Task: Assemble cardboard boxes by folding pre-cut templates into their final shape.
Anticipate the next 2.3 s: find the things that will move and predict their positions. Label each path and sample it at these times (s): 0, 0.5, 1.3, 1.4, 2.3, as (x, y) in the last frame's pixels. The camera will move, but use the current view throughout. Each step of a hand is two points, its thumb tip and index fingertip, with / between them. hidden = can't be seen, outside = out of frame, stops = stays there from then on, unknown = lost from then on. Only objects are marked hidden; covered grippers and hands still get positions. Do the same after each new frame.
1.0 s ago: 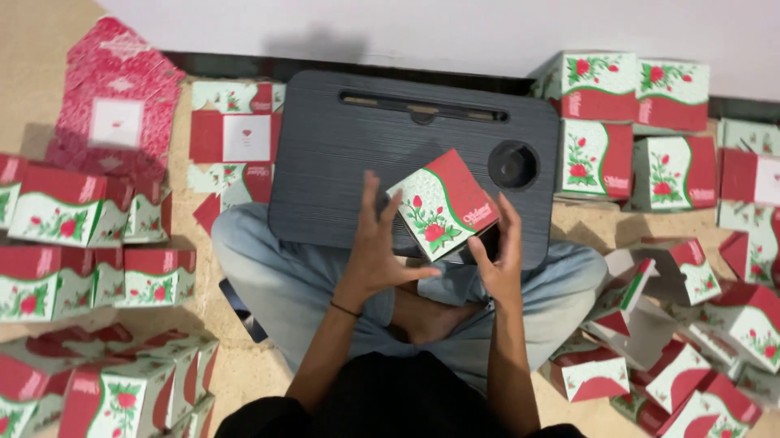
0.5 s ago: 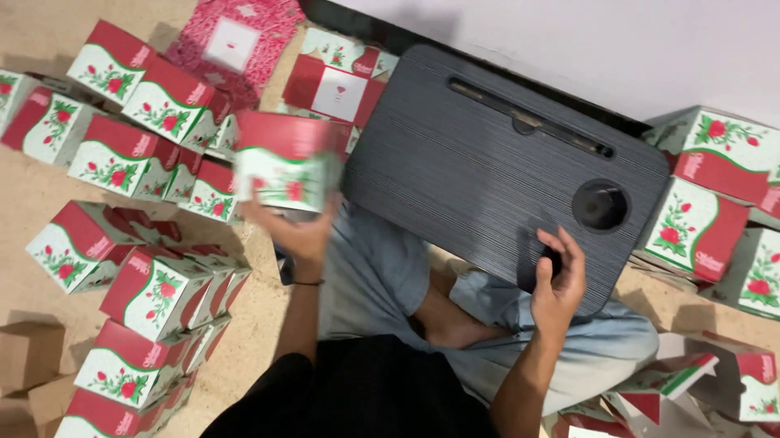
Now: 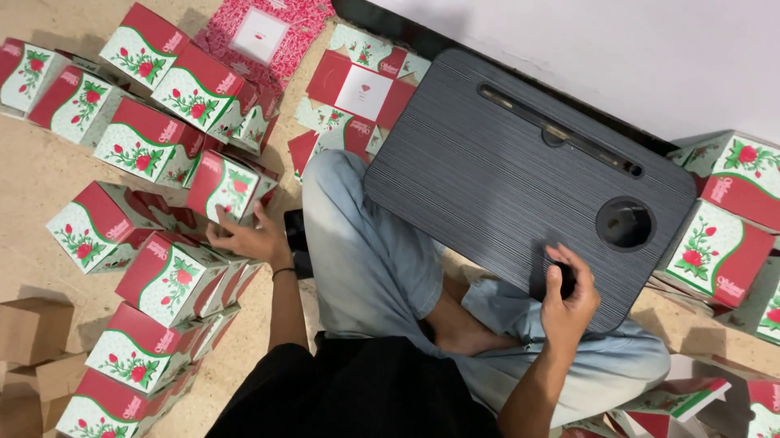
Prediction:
red and white rose-print box: (229, 189) (218, 174) (217, 175) (217, 175) (215, 182)
left hand: (256, 198)/(217, 208) (232, 192)/(208, 183) (311, 178)/(309, 169) (284, 182)/(275, 180) (253, 172)/(242, 158)

